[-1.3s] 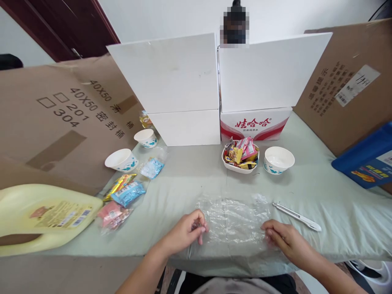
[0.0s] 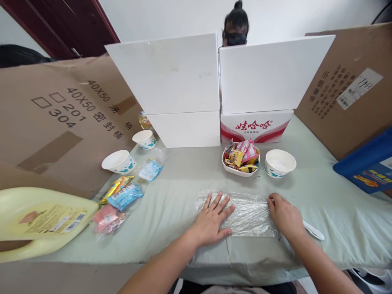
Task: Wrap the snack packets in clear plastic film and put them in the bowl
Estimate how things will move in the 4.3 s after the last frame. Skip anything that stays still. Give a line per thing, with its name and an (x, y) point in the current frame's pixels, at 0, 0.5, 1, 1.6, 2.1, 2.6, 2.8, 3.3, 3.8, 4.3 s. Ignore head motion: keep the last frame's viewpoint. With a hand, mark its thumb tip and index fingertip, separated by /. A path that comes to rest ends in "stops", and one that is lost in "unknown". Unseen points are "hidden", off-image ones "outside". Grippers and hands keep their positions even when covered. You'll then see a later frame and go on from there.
clear plastic film sheet: (238, 215) (238, 217) (237, 217) (236, 221) (234, 226) (236, 223) (233, 223) (234, 224) (231, 218) (230, 214)
left hand: (231, 233)/(236, 207) (231, 235)/(236, 210) (229, 238)/(234, 212) (225, 238)/(233, 213) (222, 247)/(230, 217) (216, 248)/(226, 220) (216, 239)/(225, 218) (212, 213)/(213, 212) (212, 205)/(214, 205) (210, 201)/(211, 202)
right hand: (269, 200)/(268, 201) (244, 205)/(245, 203) (261, 182)/(264, 183) (247, 204)/(246, 201) (249, 205)/(250, 201) (263, 194)/(257, 191) (263, 195)/(257, 194) (263, 215)/(261, 214) (250, 201)/(252, 200) (251, 199)/(250, 200)

